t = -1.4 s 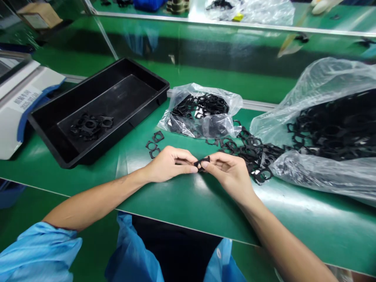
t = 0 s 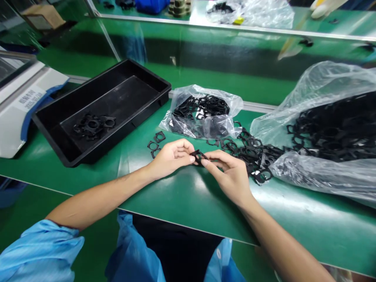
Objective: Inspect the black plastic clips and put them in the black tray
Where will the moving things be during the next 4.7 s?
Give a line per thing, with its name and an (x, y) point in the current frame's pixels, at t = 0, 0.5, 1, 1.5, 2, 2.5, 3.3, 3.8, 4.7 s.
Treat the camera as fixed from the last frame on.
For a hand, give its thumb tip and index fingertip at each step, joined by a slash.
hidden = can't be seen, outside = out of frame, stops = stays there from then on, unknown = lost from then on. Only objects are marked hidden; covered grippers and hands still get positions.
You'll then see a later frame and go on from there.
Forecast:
left hand: (199, 158)/(192, 154) (200, 160)/(192, 155) (201, 161)/(194, 154) (201, 162)/(196, 155) (200, 161)/(195, 154) (199, 161)/(197, 154) (201, 163)/(195, 163) (202, 164)/(194, 163) (199, 165)/(199, 160)
right hand: (200, 159)/(200, 159) (198, 162)/(197, 158) (200, 161)/(201, 155) (201, 161)/(202, 157) (200, 158)/(203, 170) (202, 158)/(204, 168) (198, 161)/(202, 174) (199, 161)/(201, 166) (203, 160)/(205, 159)

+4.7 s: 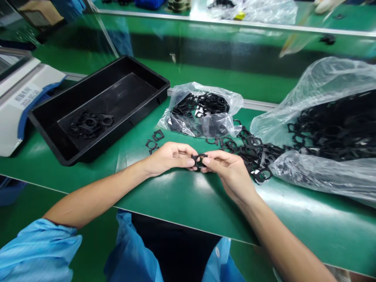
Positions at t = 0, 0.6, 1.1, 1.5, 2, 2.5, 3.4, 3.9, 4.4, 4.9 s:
black plastic ring clip: (199, 161) (198, 161) (197, 161) (200, 160) (199, 162) (199, 160) (198, 157) (197, 158) (199, 157) (80, 114)
left hand: (197, 164)/(197, 159) (199, 165)/(196, 160) (199, 165)/(193, 161) (199, 162)/(197, 158) (199, 166)/(196, 160) (199, 160)/(196, 156) (196, 156)/(192, 152) (197, 156)/(191, 152) (195, 156)/(194, 152) (98, 113)/(101, 103)
right hand: (202, 158)/(204, 158) (199, 161)/(203, 159) (198, 160)/(202, 159) (201, 159)/(204, 158) (201, 161)/(204, 160) (201, 160)/(205, 158) (198, 165)/(197, 152) (196, 167)/(196, 154) (202, 157)/(202, 157) (224, 141)/(222, 139)

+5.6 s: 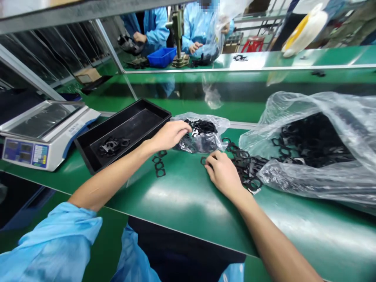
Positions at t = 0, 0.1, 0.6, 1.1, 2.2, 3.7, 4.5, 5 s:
black plastic ring clip: (205, 161) (205, 161) (203, 162) (202, 160) (196, 163) (192, 166) stops
handful of thin black clips: hidden hidden (207, 130) (179, 143) (158, 154) stops
left hand: (187, 131)/(191, 134) (198, 131)/(202, 129) (201, 129)/(207, 127) (173, 140)/(182, 137) (165, 149)/(167, 149) (189, 162)/(189, 163) (188, 163)/(188, 162) (189, 166)/(188, 164)
right hand: (206, 163)/(205, 165) (207, 164)/(205, 165) (205, 166)/(202, 164) (202, 163)/(199, 163) (192, 164)/(193, 163) (193, 166)/(199, 167) stops

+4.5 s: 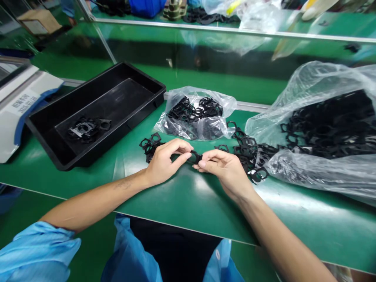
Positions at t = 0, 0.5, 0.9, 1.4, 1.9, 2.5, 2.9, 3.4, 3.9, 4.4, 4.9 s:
left hand: (190, 154)/(190, 152) (192, 158)/(191, 155) (192, 155)/(190, 154) (192, 156)/(192, 156) (192, 159)/(192, 159) (192, 158)/(190, 159) (190, 157)/(195, 158) (192, 159)/(195, 156) (192, 162)/(194, 161) (192, 161)/(193, 164) (189, 160)/(193, 160)
right hand: (198, 163)/(203, 160) (196, 161)/(201, 161) (199, 159)/(201, 163) (200, 159)/(202, 159) (197, 162)/(206, 162) (198, 161)/(205, 162) (202, 156)/(208, 156) (206, 158)/(203, 160) (210, 156)/(205, 159) (209, 156)/(204, 159) (207, 158)/(204, 159)

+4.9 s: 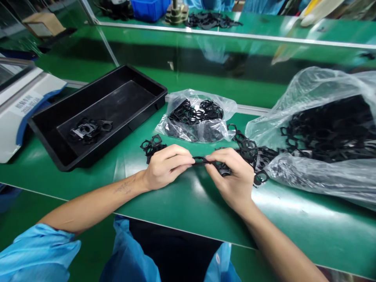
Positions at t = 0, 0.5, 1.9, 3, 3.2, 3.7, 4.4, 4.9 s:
left hand: (189, 162)/(194, 163) (190, 159)/(193, 159) (195, 162)/(194, 160) (197, 161)/(194, 151) (197, 159)/(194, 151) (196, 165)/(195, 155) (198, 161)/(196, 154) (197, 158)/(190, 155)
right hand: (207, 160)/(205, 161) (203, 163)/(204, 166) (200, 163)/(204, 161) (201, 165)/(203, 161) (200, 163)/(204, 160) (202, 161)/(205, 159) (199, 160)/(196, 158) (195, 165)/(197, 162)

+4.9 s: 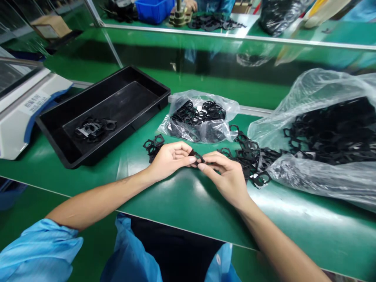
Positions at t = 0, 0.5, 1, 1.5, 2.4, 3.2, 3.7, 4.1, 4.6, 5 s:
left hand: (200, 158)/(192, 155) (200, 160)/(193, 154) (199, 161)/(193, 155) (198, 160)/(195, 155) (199, 163)/(193, 155) (200, 162)/(195, 158) (200, 165)/(198, 159) (201, 164)/(196, 160) stops
right hand: (197, 165)/(199, 162) (202, 159)/(204, 158) (202, 159)/(204, 157) (202, 160)/(205, 159) (200, 162)/(200, 161) (200, 162)/(205, 164) (202, 160)/(206, 162) (201, 160)/(203, 164) (201, 161)/(202, 165) (205, 159)/(204, 163)

